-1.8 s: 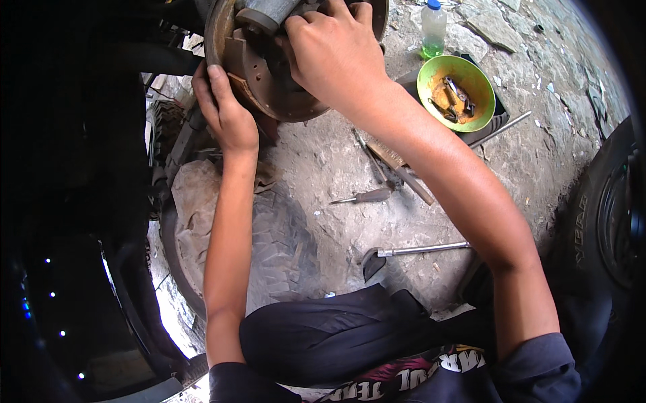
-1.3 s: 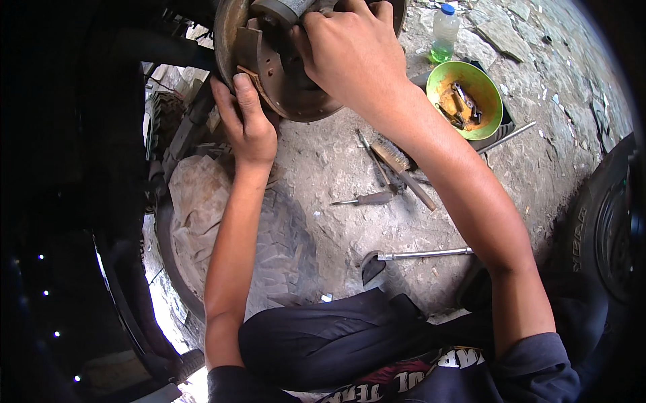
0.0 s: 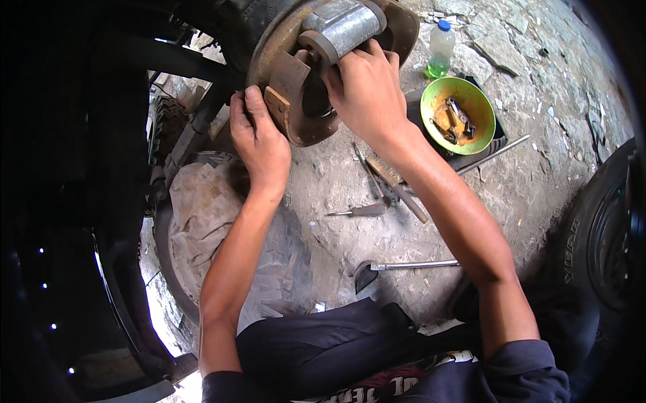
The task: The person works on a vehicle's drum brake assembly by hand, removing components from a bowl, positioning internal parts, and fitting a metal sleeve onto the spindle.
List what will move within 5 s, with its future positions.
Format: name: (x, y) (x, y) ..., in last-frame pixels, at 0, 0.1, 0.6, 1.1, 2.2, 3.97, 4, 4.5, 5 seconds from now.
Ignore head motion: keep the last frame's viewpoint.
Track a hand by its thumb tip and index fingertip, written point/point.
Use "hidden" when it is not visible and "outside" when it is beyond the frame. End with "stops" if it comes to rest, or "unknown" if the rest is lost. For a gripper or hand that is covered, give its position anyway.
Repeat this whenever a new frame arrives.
rusty drum brake assembly with spindle: (321, 69) (321, 66) (323, 66) (329, 68) (329, 73) (337, 94) (337, 94) (315, 68) (317, 53)
left hand: (251, 88)/(266, 97) (250, 89)/(267, 96) (304, 94)/(270, 81) (293, 91)/(261, 81) (293, 93)/(259, 85) (303, 123)/(275, 105) (304, 124)/(275, 104) (278, 111)/(245, 90) (278, 96)/(246, 76)
right hand: (327, 72)/(333, 65) (331, 71)/(330, 59) (326, 76)/(327, 63) (358, 54)/(370, 47) (358, 62)/(368, 62) (399, 69)/(395, 62) (401, 65)/(396, 60) (375, 21)/(376, 21) outside/(376, 4)

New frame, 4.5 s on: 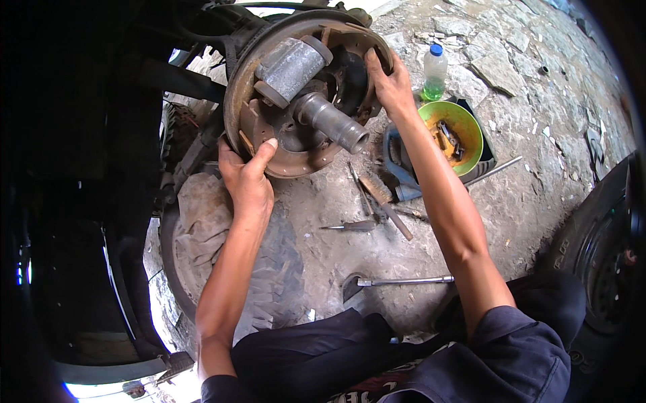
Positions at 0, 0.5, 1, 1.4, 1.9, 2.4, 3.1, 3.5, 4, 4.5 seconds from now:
rusty drum brake assembly with spindle: (307, 99) (309, 84) stops
left hand: (271, 138)/(246, 117) (272, 125)/(248, 103) (266, 125)/(246, 103) (257, 125)/(235, 106) (258, 115)/(232, 95) (266, 115)/(222, 105) (330, 94)/(335, 100) (335, 93)/(342, 106) stops
right hand: (363, 52)/(368, 49) (359, 32)/(368, 33) (352, 27)/(358, 28) (352, 36)/(362, 40) (359, 38)/(367, 52) (363, 35)/(368, 52) (363, 36)/(371, 52) (356, 30)/(376, 46) (361, 34)/(377, 51) (364, 32)/(380, 49)

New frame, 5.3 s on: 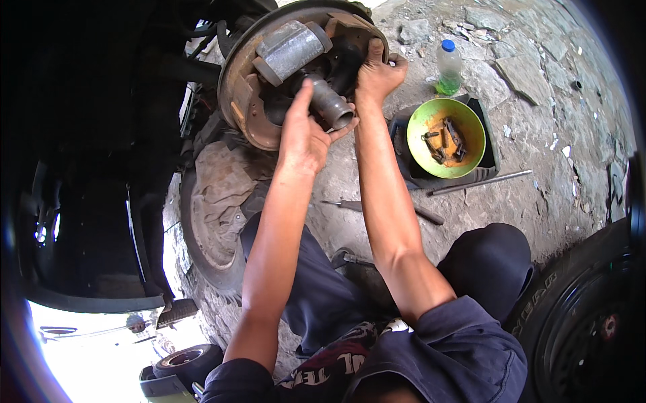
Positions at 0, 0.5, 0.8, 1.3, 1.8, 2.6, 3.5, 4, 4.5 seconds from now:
left hand: (309, 80)/(327, 90) (281, 85)/(322, 86) (280, 84)/(322, 82) (278, 85)/(319, 83) (277, 85)/(320, 84) (318, 87)/(325, 90) (321, 84)/(329, 93) (269, 107)/(225, 99) (266, 93)/(237, 81)
right hand: (373, 37)/(387, 54) (375, 37)/(393, 56) (376, 37)/(394, 57) (375, 38)/(394, 55) (373, 37)/(394, 54) (355, 30)/(388, 45) (336, 25)/(377, 40) (338, 19)/(379, 31) (361, 23)/(370, 33)

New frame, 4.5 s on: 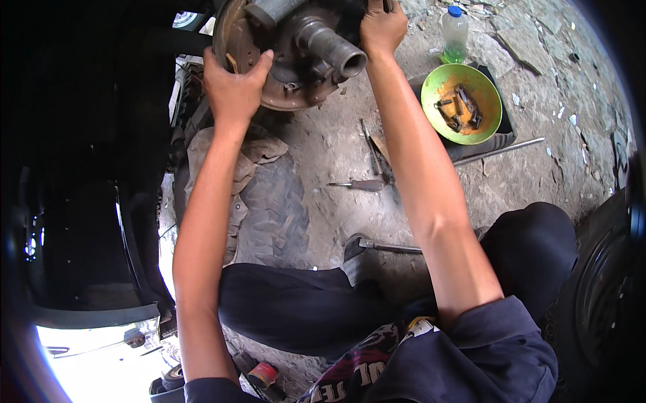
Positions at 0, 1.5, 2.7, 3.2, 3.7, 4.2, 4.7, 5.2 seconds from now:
left hand: (269, 52)/(235, 43) (259, 44)/(227, 29) (262, 47)/(217, 44) (261, 47)/(213, 50) (263, 52)/(214, 54) (266, 54)/(215, 58) (269, 53)/(218, 56) (263, 54)/(215, 62)
right hand: outside outside outside (318, 48)/(326, 54) (328, 65)/(333, 57) (319, 64)/(330, 56) (322, 59)/(328, 57) (320, 57)/(327, 60)

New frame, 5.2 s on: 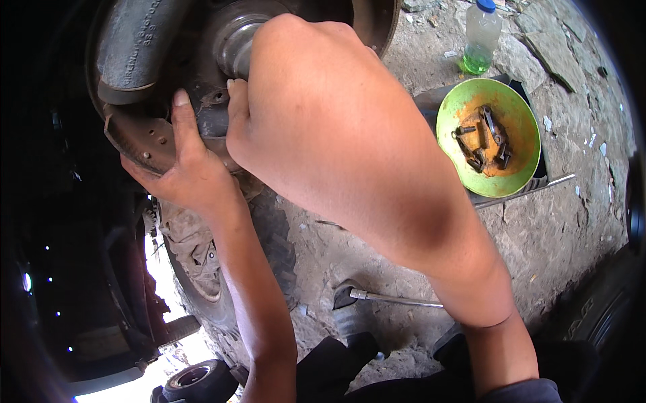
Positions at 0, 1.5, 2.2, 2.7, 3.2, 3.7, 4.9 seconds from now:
rusty drum brake assembly with spindle: (236, 48) (233, 50) (234, 48) (235, 44) (231, 52) (223, 55) (241, 44)
left hand: (183, 93)/(130, 112) (184, 93)/(132, 110) (186, 97)/(134, 118) (188, 98)/(141, 117) (188, 99)/(140, 114) (161, 160)/(180, 100) (226, 65)/(271, 26)
right hand: (253, 98)/(272, 98) (262, 109)/(275, 98) (251, 108)/(266, 103) (235, 109)/(261, 96) (249, 98)/(273, 89) (242, 95)/(262, 89) (261, 83)/(291, 75)

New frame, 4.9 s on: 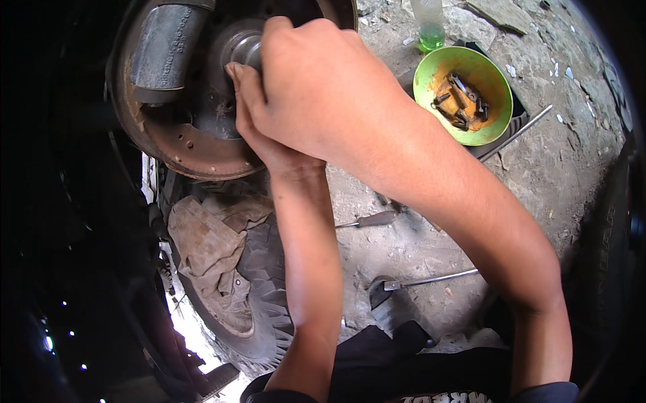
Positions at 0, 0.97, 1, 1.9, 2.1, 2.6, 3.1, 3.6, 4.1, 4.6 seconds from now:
rusty drum brake assembly with spindle: (238, 55) (232, 49) (232, 47) (235, 47) (232, 47) (233, 44) (235, 40) (236, 42) (239, 41) (231, 48)
left hand: (227, 78)/(258, 41) (208, 59)/(247, 24) (208, 59)/(247, 25) (205, 55)/(245, 22) (202, 61)/(242, 26) (201, 58)/(244, 22) (206, 55)/(249, 20) (203, 55)/(248, 20) (203, 54)/(255, 19) (187, 167)/(119, 160)
right hand: (264, 79)/(285, 72) (261, 73)/(268, 74) (261, 74)/(268, 74) (260, 93)/(260, 86) (257, 96)/(256, 88) (261, 90)/(260, 84) (267, 86)/(266, 84) (268, 86)/(269, 84) (266, 80)/(269, 79) (247, 79)/(265, 82)

